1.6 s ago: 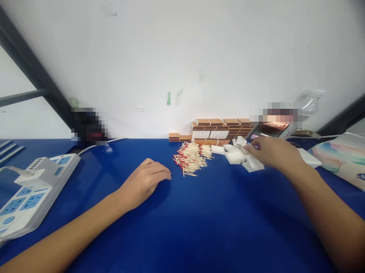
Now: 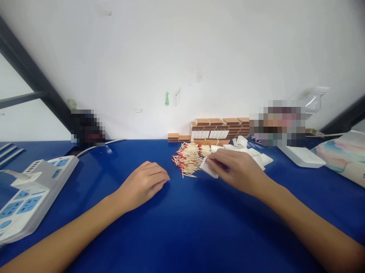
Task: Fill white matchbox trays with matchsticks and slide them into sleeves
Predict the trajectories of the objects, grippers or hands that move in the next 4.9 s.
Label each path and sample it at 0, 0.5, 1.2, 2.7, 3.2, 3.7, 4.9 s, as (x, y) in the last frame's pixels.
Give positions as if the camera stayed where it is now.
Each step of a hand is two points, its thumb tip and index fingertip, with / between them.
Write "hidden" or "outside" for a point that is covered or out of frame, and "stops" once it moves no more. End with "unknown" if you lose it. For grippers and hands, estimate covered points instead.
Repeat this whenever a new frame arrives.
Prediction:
white matchbox tray: (209, 168) (207, 170) (198, 185) (177, 199) (179, 199) (177, 188) (175, 187)
left hand: (166, 180)/(171, 182) (160, 178)/(171, 182) (172, 189)/(175, 176) (176, 209)/(175, 194) (177, 209)/(176, 193) (177, 200)/(174, 185) (176, 201)/(170, 186)
right hand: (210, 162)/(210, 164) (208, 164)/(208, 167) (195, 177)/(199, 181) unknown

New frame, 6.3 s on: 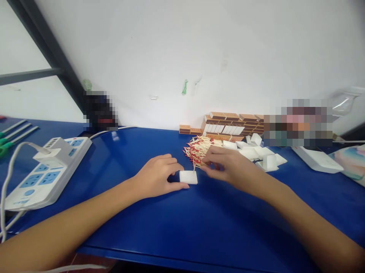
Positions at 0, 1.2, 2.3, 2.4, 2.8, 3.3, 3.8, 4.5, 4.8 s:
small bunch of red-tipped matchsticks: (199, 162) (188, 180) (190, 184) stops
right hand: (204, 165)/(208, 170) (193, 183)/(193, 182) (189, 182)/(191, 185) (192, 178)/(194, 182) (209, 161)/(211, 164) (194, 165)/(199, 167) (199, 160)/(203, 164) (200, 168)/(207, 169) (200, 167)/(205, 170)

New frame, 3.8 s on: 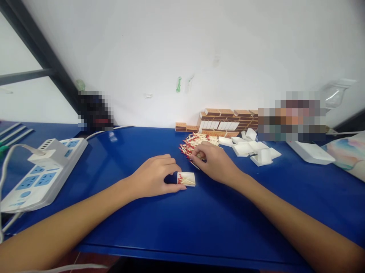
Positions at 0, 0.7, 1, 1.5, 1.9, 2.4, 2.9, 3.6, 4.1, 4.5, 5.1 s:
white matchbox tray: (186, 179) (186, 179) (186, 178) (186, 179) (186, 178) (184, 174) (184, 172) (185, 176) (186, 177) stops
small bunch of red-tipped matchsticks: hidden (194, 161) (194, 161) (194, 164) (195, 162) (201, 157) (187, 169) (185, 174) (185, 175) (185, 178) (185, 179)
left hand: (186, 188)/(181, 176) (186, 188)/(181, 175) (186, 188)/(181, 175) (185, 187)/(180, 175) (185, 186)/(180, 174) (184, 181)/(179, 171) (185, 178)/(178, 169) (186, 184)/(180, 172) (186, 186)/(179, 174) (188, 190)/(177, 180) (188, 190)/(180, 179)
right hand: (194, 156)/(198, 160) (196, 164)/(202, 165) (196, 163)/(201, 166) (199, 165)/(202, 168) (201, 163)/(203, 166) (208, 156)/(212, 161) (197, 166)/(200, 169) (197, 171)/(200, 175) (192, 173)/(193, 177) (184, 180)/(184, 181) (185, 181)/(187, 180)

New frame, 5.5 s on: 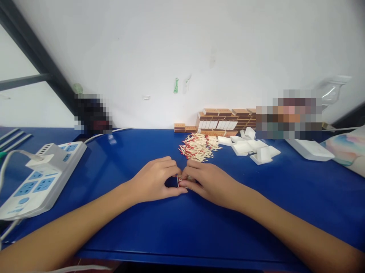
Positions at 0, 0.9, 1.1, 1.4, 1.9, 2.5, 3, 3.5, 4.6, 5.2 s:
small bunch of red-tipped matchsticks: hidden hidden hidden hidden hidden hidden (200, 156) (206, 154) (187, 174) (186, 177)
left hand: (187, 191)/(178, 181) (188, 193)/(181, 178) (188, 201)/(179, 180) (189, 198)/(177, 180) (188, 194)/(178, 179) (188, 191)/(181, 177) (187, 191)/(181, 177) (187, 187)/(180, 175) stops
right hand: (183, 182)/(184, 183) (190, 172)/(190, 175) (184, 178)/(185, 178) (183, 177)/(185, 177) (188, 177)/(190, 180) (206, 155)/(209, 156) (204, 156)/(207, 158) (213, 152)/(217, 156) (193, 175)/(193, 178) (192, 178)/(194, 180)

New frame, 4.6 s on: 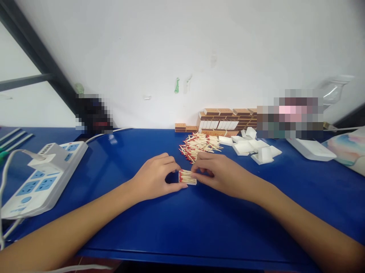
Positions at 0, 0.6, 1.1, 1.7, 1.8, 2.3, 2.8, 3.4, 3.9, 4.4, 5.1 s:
small bunch of red-tipped matchsticks: (188, 174) (187, 177) (188, 177) (188, 177) (189, 177) (188, 176) (187, 178) (189, 181) (187, 178) stops
right hand: (194, 175)/(194, 178) (193, 178)/(195, 180) (194, 174)/(201, 178) (199, 173)/(208, 177) (200, 173)/(209, 178) (197, 171)/(196, 177) (186, 180)/(190, 181) (188, 176)/(191, 179) (200, 165)/(204, 169) (208, 172)/(213, 176) (201, 160)/(207, 164)

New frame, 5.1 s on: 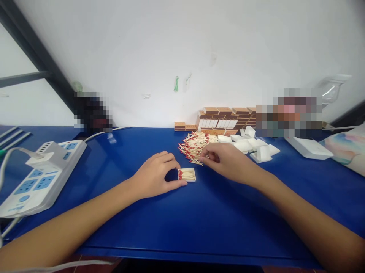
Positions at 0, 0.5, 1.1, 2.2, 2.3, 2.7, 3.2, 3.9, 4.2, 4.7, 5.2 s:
small bunch of red-tipped matchsticks: (198, 158) (198, 160) (190, 172) (188, 174) stops
right hand: (200, 158)/(206, 163) (203, 161)/(208, 165) (199, 171)/(204, 175) (196, 175)/(201, 178) (197, 174)/(200, 177) (193, 175)/(196, 177) (193, 175)/(199, 178) (194, 176)/(201, 180) (193, 175)/(198, 178) (195, 173)/(197, 178) (205, 157)/(207, 160)

